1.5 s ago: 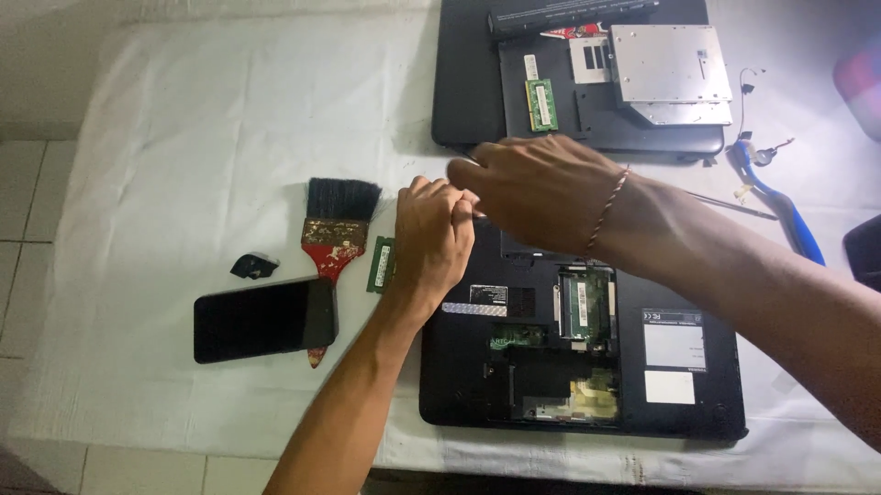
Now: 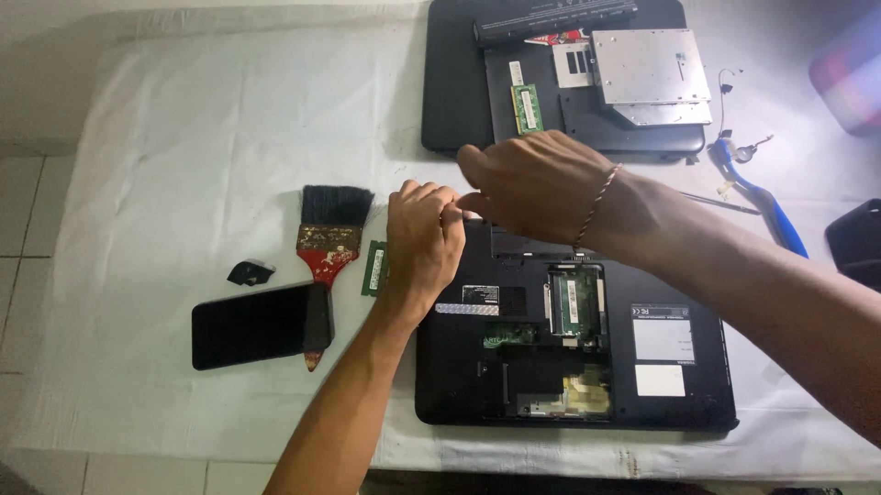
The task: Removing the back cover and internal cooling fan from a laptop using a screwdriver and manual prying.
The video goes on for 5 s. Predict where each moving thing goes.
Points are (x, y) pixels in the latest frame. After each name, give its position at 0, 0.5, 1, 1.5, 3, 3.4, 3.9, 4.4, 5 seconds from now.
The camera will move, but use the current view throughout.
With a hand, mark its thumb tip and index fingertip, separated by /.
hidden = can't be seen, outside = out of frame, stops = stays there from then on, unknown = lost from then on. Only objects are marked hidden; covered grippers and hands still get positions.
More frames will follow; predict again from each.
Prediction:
small red-handled screwdriver: hidden (490, 203) (490, 211) (490, 217) (488, 215) (491, 205) (488, 196) (529, 159) (603, 227)
left hand: (452, 201)/(462, 216) (452, 203)/(463, 219) (455, 202)/(470, 220) (457, 207)/(461, 218) (455, 200)/(464, 218) (457, 202)/(470, 219) (456, 203)/(465, 220) (480, 218)/(496, 203) (551, 260)/(543, 251)
right hand: (477, 207)/(487, 184) (470, 218)/(468, 183) (487, 215)/(465, 184) (471, 206)/(489, 193) (485, 201)/(478, 184) (489, 214)/(462, 182) (475, 206)/(469, 185) (521, 165)/(514, 135) (625, 223)/(587, 212)

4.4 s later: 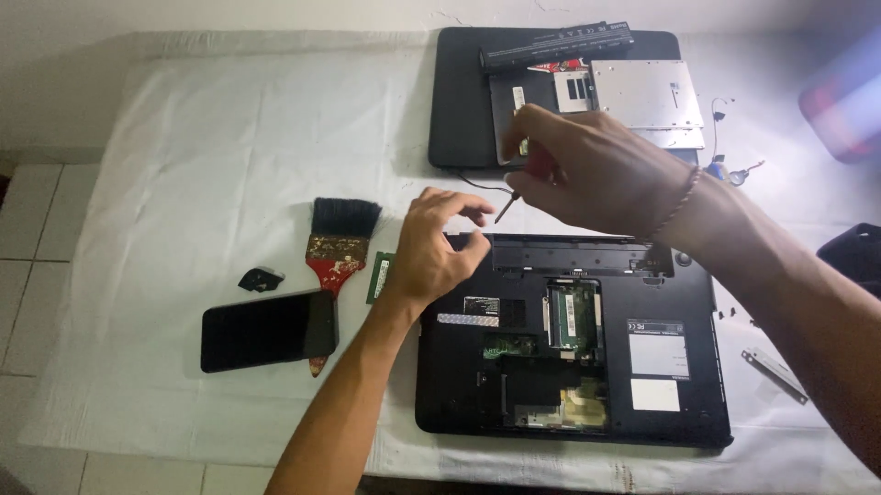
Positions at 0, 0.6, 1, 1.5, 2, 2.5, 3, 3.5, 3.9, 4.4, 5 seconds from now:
small red-handled screwdriver: (526, 179) (595, 244) (588, 273) (597, 267) (755, 280) (643, 226) (650, 239) (660, 237) (660, 230) (685, 217) (715, 208)
left hand: (479, 233)/(494, 219) (546, 274)/(538, 265) (573, 286)/(561, 281) (580, 296)/(567, 280) (473, 221)/(461, 228) (517, 248)/(488, 236) (495, 244)/(485, 237) (499, 237)/(491, 234) (502, 238)/(488, 235) (507, 244)/(497, 233) (505, 241)/(500, 234)
right hand: (518, 184)/(512, 156) (615, 240)/(581, 229) (568, 285)/(580, 277) (589, 279)/(604, 272) (749, 291)/(755, 293) (636, 256)/(652, 235) (642, 239)/(651, 240) (651, 228)/(662, 241) (643, 230)/(659, 235) (653, 226)/(676, 224) (675, 226)/(710, 234)

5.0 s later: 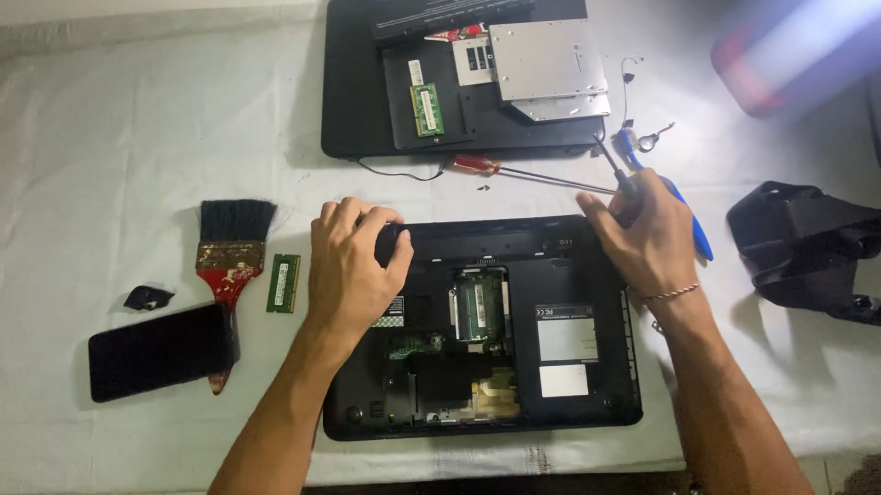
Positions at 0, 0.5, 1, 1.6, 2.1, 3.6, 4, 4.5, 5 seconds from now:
small red-handled screwdriver: (622, 180) (613, 180) (630, 173) (685, 157) (765, 252) (655, 285) (656, 282) (657, 282) (668, 277)
left hand: (402, 236)/(398, 228) (422, 229)/(404, 230) (537, 231)/(533, 223) (519, 223)/(527, 237) (511, 211)/(529, 236) (531, 205)/(528, 233) (532, 206)/(531, 233) (527, 208)/(532, 232) (525, 212)/(532, 230)
right hand: (585, 202)/(620, 208) (588, 192)/(613, 206) (595, 189)/(624, 201) (653, 159)/(669, 181) (751, 249)/(766, 241) (661, 294)/(641, 272) (655, 297)/(651, 269) (656, 291)/(642, 264) (644, 289)/(666, 260)

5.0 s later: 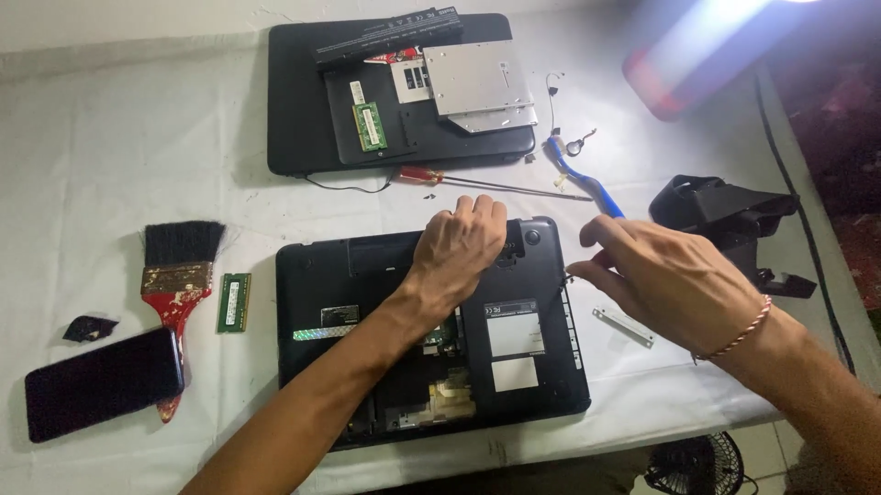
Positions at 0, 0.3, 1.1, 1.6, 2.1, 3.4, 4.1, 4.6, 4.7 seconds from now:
small red-handled screwdriver: (597, 263) (598, 262) (639, 258) (662, 263) (682, 267) (650, 314) stops
tiny black screw: hidden hidden (582, 276) (600, 270) (605, 267) hidden hidden hidden hidden
left hand: (472, 216)/(480, 233) (479, 211)/(481, 231) (482, 210)/(486, 223) (477, 214)/(486, 224) (607, 284)/(589, 258) (432, 238)/(430, 229) (405, 226)/(397, 245) (416, 215)/(405, 243) (412, 214)/(403, 244)
right hand: (578, 275)/(595, 247) (579, 275)/(596, 249) (642, 267)/(639, 249) (664, 270)/(665, 256) (684, 271)/(689, 267) (654, 326)/(647, 304) stops

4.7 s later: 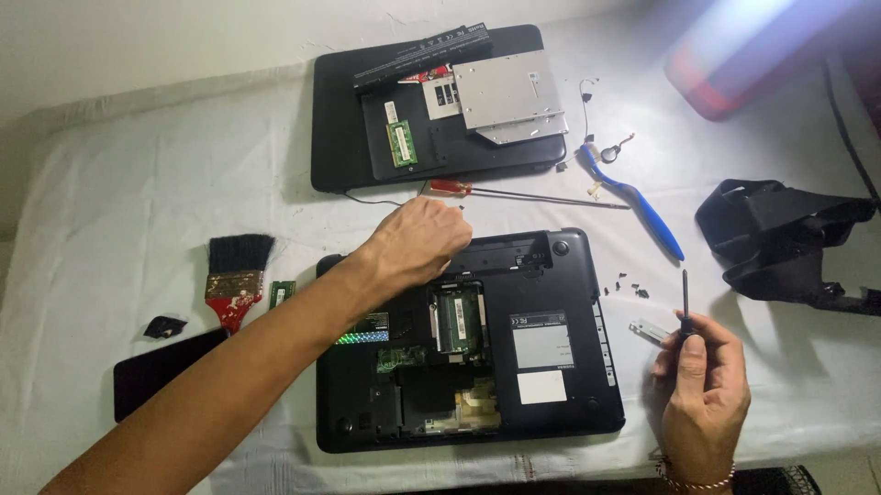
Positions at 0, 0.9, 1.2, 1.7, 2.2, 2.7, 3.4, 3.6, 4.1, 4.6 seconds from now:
small red-handled screwdriver: (687, 326) (685, 326) (686, 327) (654, 378) (712, 386) (750, 334) (658, 212) (651, 211) (645, 213) (614, 242)
black laptop back cover with white labels: (464, 340) (463, 336) (461, 334) (457, 342) (493, 335) (467, 244) (398, 114) (425, 107) stops
left hand: (440, 223)/(432, 252) (458, 219)/(452, 254) (453, 240)/(470, 201) (462, 244)/(462, 234) (370, 249)/(364, 185) (255, 335)/(252, 280) (277, 133)/(253, 127) (319, 120)/(295, 118) (324, 122)/(323, 131) (378, 255)/(371, 241)
right hand: (692, 336)/(682, 318) (691, 337)/(681, 317) (692, 337)/(681, 317) (600, 373)/(625, 389) (649, 359)/(673, 409) (677, 297)/(703, 352) (618, 200)/(623, 206) (615, 201)/(616, 207) (607, 201)/(618, 210) (560, 244)/(587, 231)

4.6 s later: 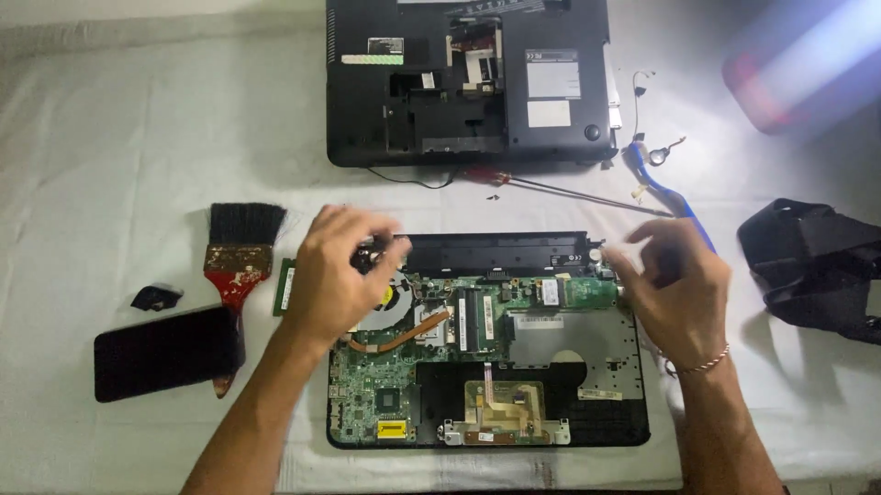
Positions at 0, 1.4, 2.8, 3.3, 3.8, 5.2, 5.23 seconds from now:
small red-handled screwdriver: (666, 258) (600, 311) (551, 301) (532, 305) (546, 297) (560, 294) (560, 294)
left hand: (407, 246)/(400, 230) (467, 365)/(470, 275) stops
right hand: (605, 253)/(637, 243) (604, 329)/(597, 306) (564, 313)/(558, 299) (559, 307)/(523, 288) (543, 297)/(574, 282) (564, 304)/(548, 276) (565, 304)/(550, 277)

